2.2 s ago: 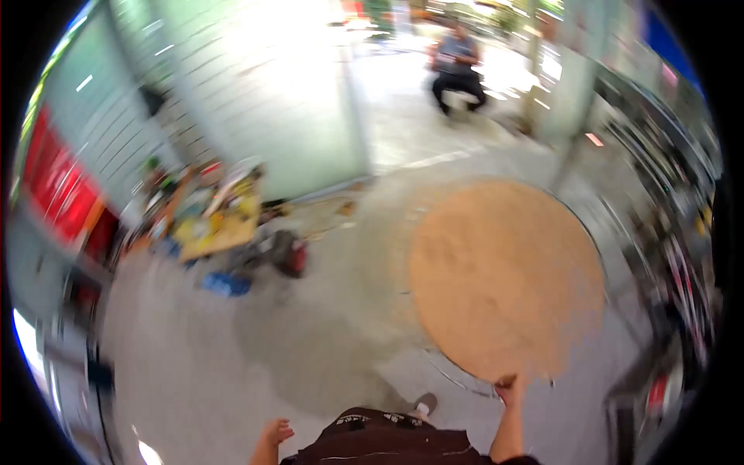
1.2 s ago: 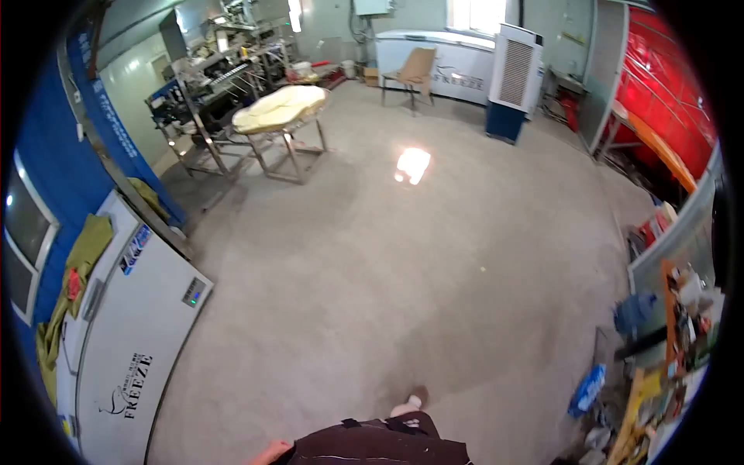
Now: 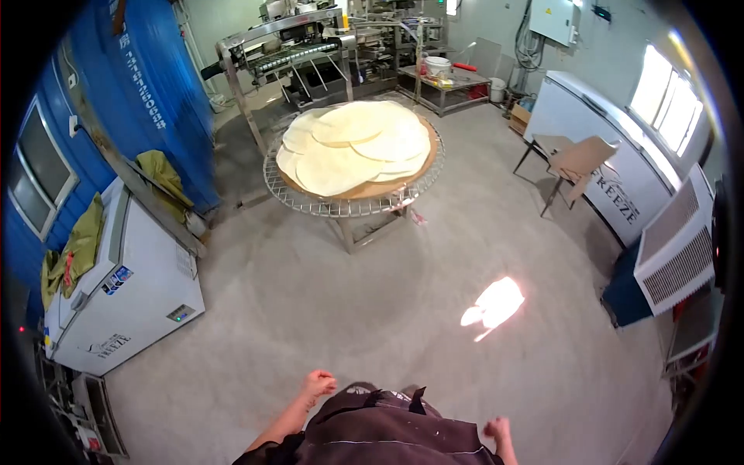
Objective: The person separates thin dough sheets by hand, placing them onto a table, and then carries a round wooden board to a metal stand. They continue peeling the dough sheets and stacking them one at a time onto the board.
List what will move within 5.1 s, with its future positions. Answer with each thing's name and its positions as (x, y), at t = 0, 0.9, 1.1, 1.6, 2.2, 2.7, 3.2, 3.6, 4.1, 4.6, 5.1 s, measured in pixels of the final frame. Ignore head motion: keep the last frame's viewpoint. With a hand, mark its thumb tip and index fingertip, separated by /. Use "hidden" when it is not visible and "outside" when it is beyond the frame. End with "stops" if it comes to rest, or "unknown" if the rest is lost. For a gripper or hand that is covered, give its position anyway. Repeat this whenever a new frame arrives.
thin round dough sheet: (336, 170) (333, 164) (337, 145) (332, 68) (358, 146) stops
left hand: (330, 378)/(328, 374) (341, 171)/(341, 171) (340, 123)/(339, 123) (343, 43)/(343, 42) (385, 186)/(383, 188) (403, 180)/(404, 181) (402, 172)/(401, 172) (400, 186)/(398, 188) (412, 188)/(411, 189) (408, 179)/(410, 181) (409, 176)/(406, 178)
right hand: (488, 423)/(487, 429) (503, 261)/(505, 266) (490, 232)/(492, 236) (516, 206)/(517, 209) (503, 191)/(505, 195) (509, 200)/(511, 204) (500, 209)/(503, 211) (496, 196)/(498, 200) (506, 217)/(508, 221) (503, 200)/(505, 202) (496, 184)/(497, 187)

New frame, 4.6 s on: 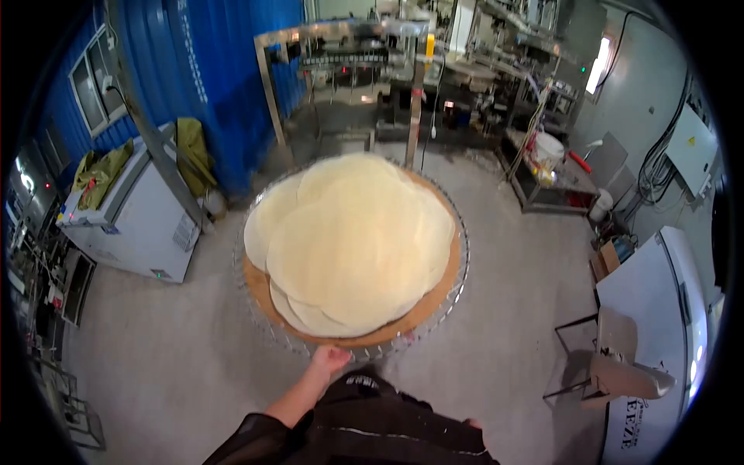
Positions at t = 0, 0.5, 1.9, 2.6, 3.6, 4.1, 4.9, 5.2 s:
round wooden board: (351, 253) (351, 253) (353, 250) (352, 240) (360, 281) (347, 283) outside outside
pile of thin dough sheets: (350, 244) (350, 244) (346, 240) (344, 230) (353, 270) (344, 272) outside outside
thin round dough sheet: (325, 256) (325, 256) (322, 226) (321, 228) hidden hidden hidden hidden
left hand: (336, 350)/(341, 350) (337, 348)/(336, 346) (384, 408)/(385, 407) (397, 429)/(397, 426) (350, 367)/(343, 358) (371, 384)/(369, 376) outside unknown
right hand: (457, 425)/(461, 426) (459, 410)/(458, 413) (454, 243)/(445, 246) (453, 242)/(437, 246) (472, 200)/(464, 207) (402, 183)/(396, 192) outside unknown

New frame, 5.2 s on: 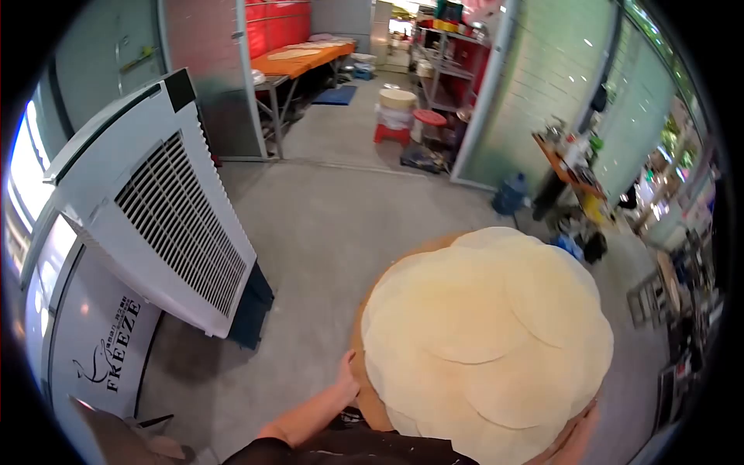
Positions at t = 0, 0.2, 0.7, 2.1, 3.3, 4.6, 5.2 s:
round wooden board: (477, 352) (426, 259) (373, 138) (347, 68) (307, 49) (359, 81) (374, 101)
pile of thin dough sheets: (486, 345) (432, 251) (376, 133) (349, 65) (303, 44) hidden hidden
left hand: (353, 352)/(366, 352) (317, 278)/(326, 280) (301, 159)/(307, 163) (317, 79)/(320, 84) (284, 51)/(284, 52) (355, 73)/(355, 76) (404, 97)/(404, 100)
right hand: (592, 400)/(586, 396) (562, 293)/(556, 293) (477, 153)/(475, 157) (385, 61)/(388, 65) (335, 45)/(335, 46) (366, 90)/(365, 91) (327, 103)/(328, 104)

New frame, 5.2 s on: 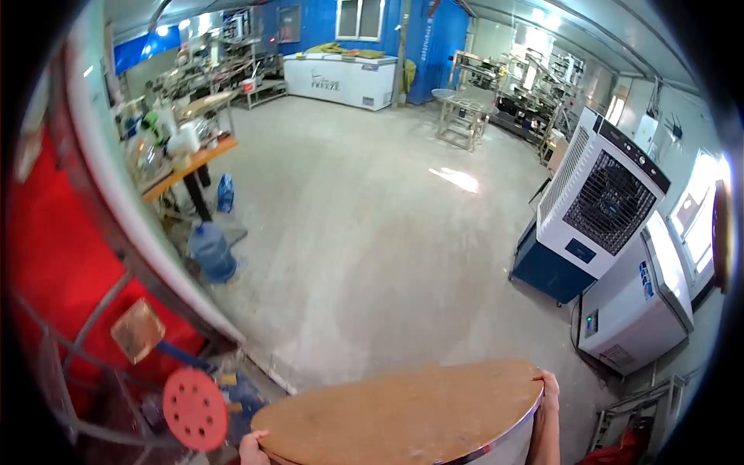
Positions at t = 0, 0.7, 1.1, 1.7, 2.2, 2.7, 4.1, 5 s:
round wooden board: (401, 416) (424, 167) (452, 137) (462, 95) (475, 80) (470, 82) (466, 97) hidden
left hand: (259, 433)/(262, 428) (346, 156)/(345, 156) (395, 125)/(394, 126) (428, 82)/(428, 84) (450, 74)/(449, 75) (448, 78)/(447, 79) (476, 119)/(475, 121) (497, 141)/(494, 143)
right hand: (540, 375)/(537, 377) (508, 187)/(508, 186) (515, 158)/(516, 159) (507, 111)/(506, 111) (506, 92)/(507, 93) (496, 91)/(496, 92) (484, 108)/(484, 109) (414, 137)/(415, 135)

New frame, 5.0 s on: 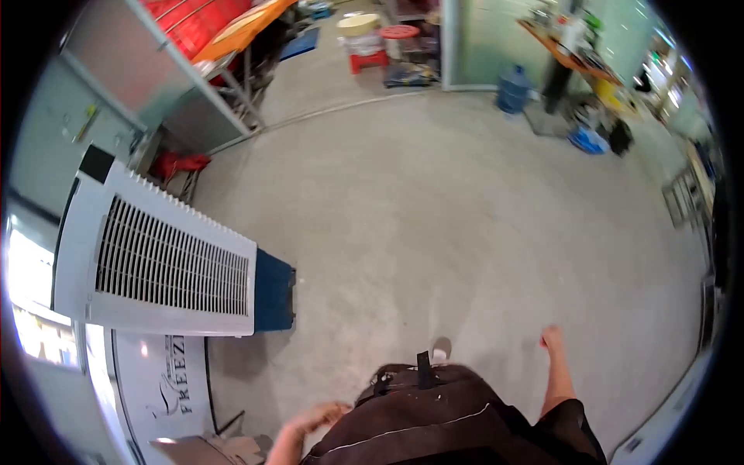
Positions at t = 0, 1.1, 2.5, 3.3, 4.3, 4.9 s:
left hand: (338, 410)/(348, 412) (264, 2)/outside outside outside (236, 25)/(237, 25) (247, 21)/(247, 22)
right hand: (541, 336)/(542, 340) (407, 84)/(409, 85) (310, 20)/(311, 20) (321, 10)/(323, 10) (248, 18)/(246, 17) (238, 12)/(238, 12)

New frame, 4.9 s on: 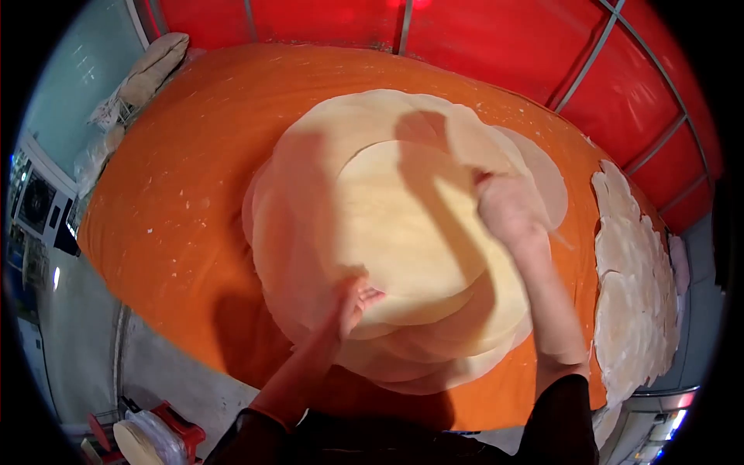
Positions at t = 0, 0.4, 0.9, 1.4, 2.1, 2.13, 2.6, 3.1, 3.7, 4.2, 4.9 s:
small stack of round dough sheets: (511, 207) (404, 206) (395, 217) (395, 201) (431, 147) (441, 129) (336, 149) (349, 121) (468, 249) (464, 248) (350, 217)
left hand: (359, 268)/(363, 269) (345, 254)/(349, 259) (345, 255)/(350, 257) (333, 267)/(331, 270) (308, 231)/(308, 230) (306, 225)/(306, 225) (301, 216)/(302, 199) (324, 224)/(326, 210) (392, 272)/(400, 257) (392, 279)/(393, 259) (260, 274)/(248, 256)
right hand: (485, 195)/(480, 187) (376, 261)/(376, 248) (366, 277)/(370, 260) (388, 268)/(385, 248) (484, 116)/(478, 115) (496, 89)/(490, 90) (345, 190)/(342, 182) (402, 123)/(400, 119) (444, 302)/(449, 284) (461, 290)/(460, 278) (348, 256)/(350, 261)

